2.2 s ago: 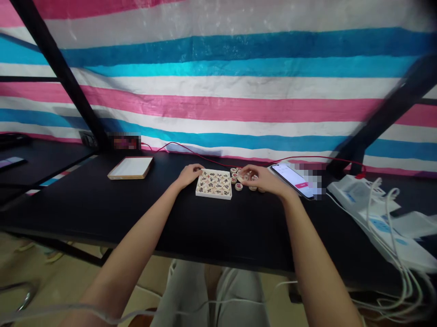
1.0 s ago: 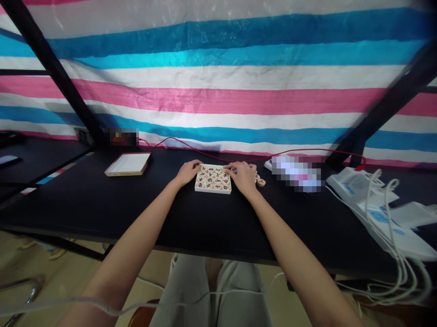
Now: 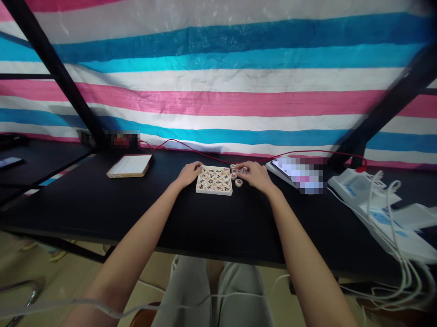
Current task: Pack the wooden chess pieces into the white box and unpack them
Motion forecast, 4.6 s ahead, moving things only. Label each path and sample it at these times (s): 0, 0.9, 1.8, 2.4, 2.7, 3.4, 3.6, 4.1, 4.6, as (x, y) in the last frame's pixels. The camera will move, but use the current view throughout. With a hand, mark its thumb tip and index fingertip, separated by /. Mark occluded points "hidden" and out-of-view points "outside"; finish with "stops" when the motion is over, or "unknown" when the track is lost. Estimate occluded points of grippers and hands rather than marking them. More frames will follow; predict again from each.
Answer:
round wooden chess piece: (238, 182) (229, 173) (234, 176) (232, 176) (228, 177) stops
right hand: (235, 172)/(235, 170) (230, 174)/(230, 171) (235, 173)/(235, 173) (229, 177)/(230, 172) (228, 183)/(229, 179) (228, 175)/(227, 175) (227, 178)/(224, 177) (225, 179)/(225, 182) (227, 175)/(226, 182)

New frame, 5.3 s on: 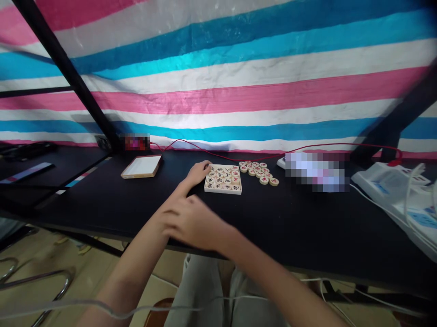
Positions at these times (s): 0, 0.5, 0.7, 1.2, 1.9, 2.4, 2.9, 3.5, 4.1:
round wooden chess piece: hidden hidden hidden hidden hidden (249, 173) (244, 176) (247, 178) (237, 183)
right hand: (165, 230)/(162, 224) (132, 277)/(127, 272) (137, 288)/(128, 285) (126, 317)/(105, 305) (219, 186)/(207, 191) (254, 175)/(252, 171) (245, 178)/(244, 173) (246, 178)/(248, 177) (237, 187)/(236, 181)

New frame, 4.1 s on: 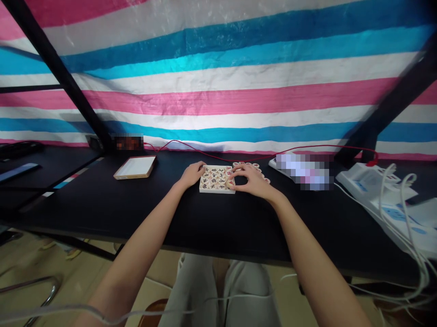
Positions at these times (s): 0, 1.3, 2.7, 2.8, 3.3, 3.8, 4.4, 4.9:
round wooden chess piece: hidden hidden (237, 167) (233, 169) (224, 179) (223, 182) stops
right hand: (231, 187)/(229, 181) (231, 185)/(228, 185) (236, 171)/(237, 167) (232, 172)/(232, 168) (222, 182)/(222, 177) (223, 183)/(221, 184) stops

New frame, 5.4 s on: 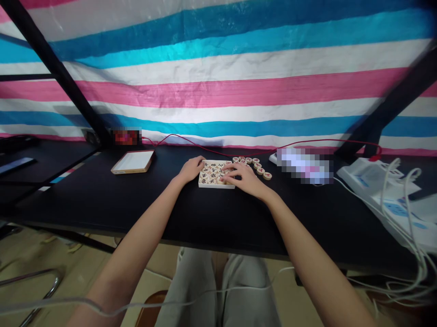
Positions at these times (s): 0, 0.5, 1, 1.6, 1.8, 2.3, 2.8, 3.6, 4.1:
round wooden chess piece: hidden (253, 176) (246, 168) (221, 171) (221, 173) (222, 175) stops
round wooden chess piece: hidden hidden hidden hidden hidden hidden (245, 166) (245, 167) (230, 167)
right hand: (223, 179)/(222, 183) (251, 175)/(251, 174) (245, 170)/(243, 167) (222, 169)/(222, 169) (221, 171)/(221, 173) (223, 170)/(223, 175) (246, 159)/(244, 159) (245, 167)/(246, 167) (228, 166)/(230, 166)

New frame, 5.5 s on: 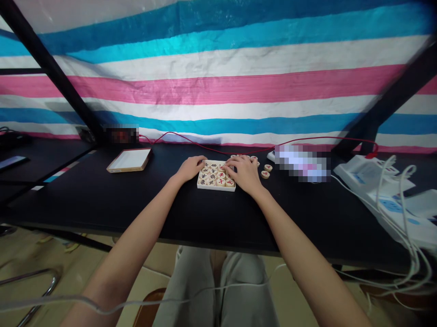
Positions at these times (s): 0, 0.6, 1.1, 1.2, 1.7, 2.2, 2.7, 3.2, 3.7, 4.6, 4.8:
round wooden chess piece: hidden hidden hidden hidden (236, 163) (237, 164) (239, 162) (223, 156) (221, 162) stops
right hand: (225, 166)/(226, 169) (232, 162)/(231, 170) (230, 164)/(229, 167) (232, 163)/(231, 167) (241, 165)/(238, 158) (237, 166)/(237, 167) (238, 162)/(238, 163) (222, 155)/(222, 156) (221, 160)/(221, 162) (248, 159)/(252, 157) (251, 162)/(253, 160)

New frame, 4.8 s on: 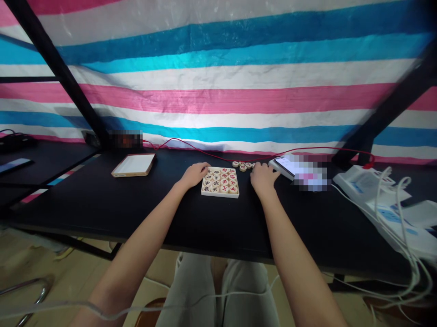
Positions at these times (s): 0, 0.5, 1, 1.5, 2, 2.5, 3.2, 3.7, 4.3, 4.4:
round wooden chess piece: (243, 168) (242, 167) (220, 168) (211, 170) (210, 172) (211, 170) (213, 172) stops
right hand: (253, 169)/(254, 167) (244, 168)/(241, 166) (221, 168)/(217, 164) (216, 172)/(213, 168) (215, 173)/(209, 168) (213, 170)/(215, 170) (217, 166)/(218, 166) (214, 173)/(215, 169) (218, 170)/(219, 172) (219, 169)/(219, 171)

